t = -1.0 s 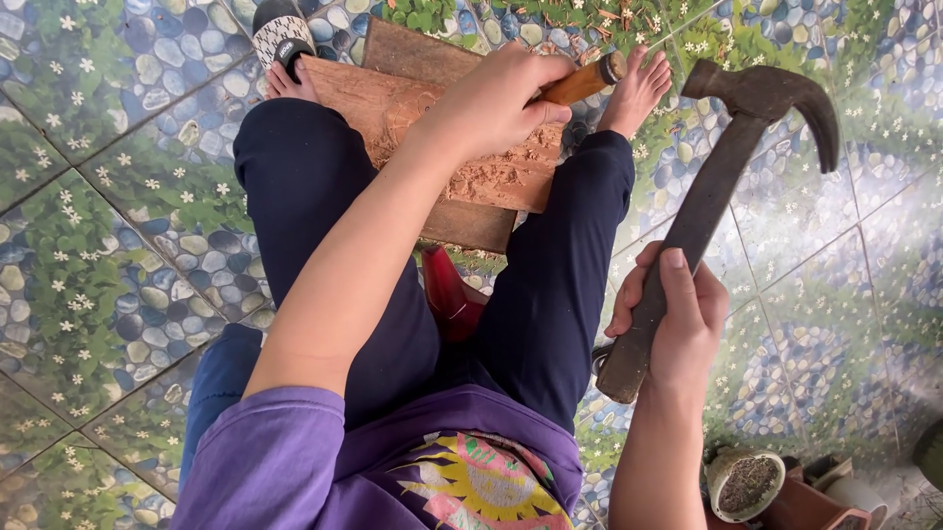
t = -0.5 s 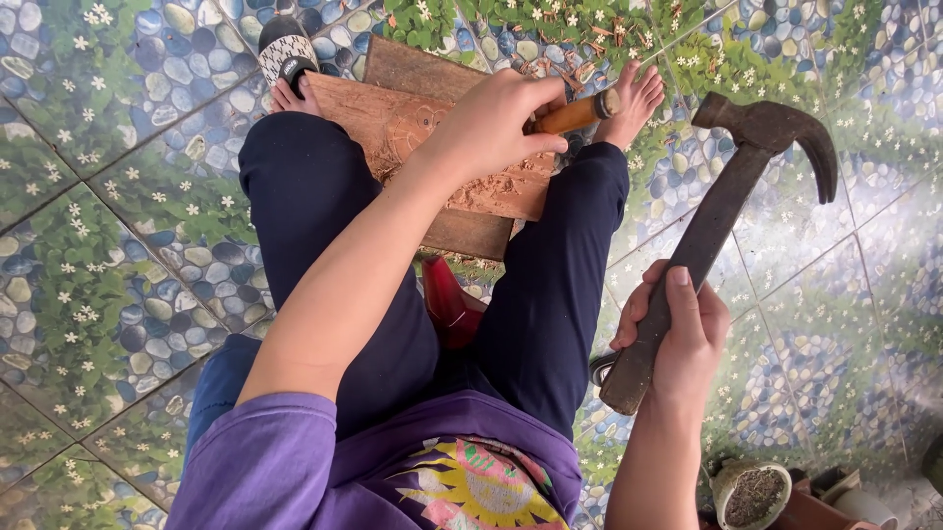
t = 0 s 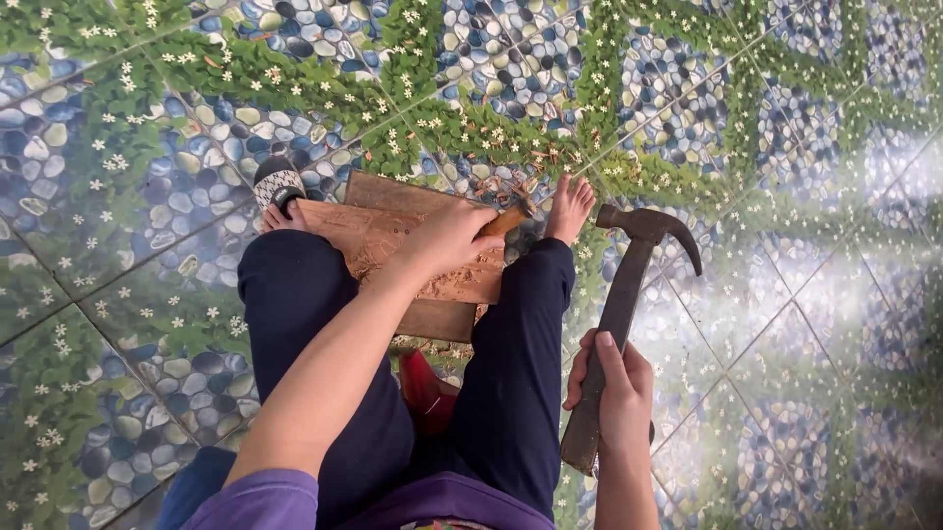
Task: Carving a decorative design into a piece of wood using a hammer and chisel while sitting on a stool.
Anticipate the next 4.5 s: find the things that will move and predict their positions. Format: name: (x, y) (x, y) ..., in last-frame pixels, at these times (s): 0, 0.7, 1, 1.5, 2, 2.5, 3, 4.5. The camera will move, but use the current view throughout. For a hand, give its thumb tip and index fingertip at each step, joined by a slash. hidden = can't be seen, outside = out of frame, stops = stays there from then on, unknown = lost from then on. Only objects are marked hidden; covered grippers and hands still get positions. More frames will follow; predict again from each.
wooden-handled chisel: (502, 222) (497, 187) (479, 177) (459, 207) (475, 222) (478, 221) (487, 228) (488, 232)
dark metal claw hammer: (619, 311) (624, 314) (636, 318) (630, 310) (611, 303) (611, 302) (568, 305) (581, 298)
left hand: (501, 243)/(483, 240) (501, 209)/(496, 194) (490, 197)/(483, 179) (469, 219)/(465, 185) (471, 239)/(487, 209) (478, 242)/(486, 214) (481, 246)/(493, 222) (482, 250)/(495, 230)
right hand: (602, 334)/(578, 350) (607, 339)/(584, 355) (617, 346)/(594, 357) (610, 341)/(588, 354) (593, 335)/(573, 350) (592, 339)/(572, 355) (553, 349)/(541, 365) (564, 346)/(555, 370)

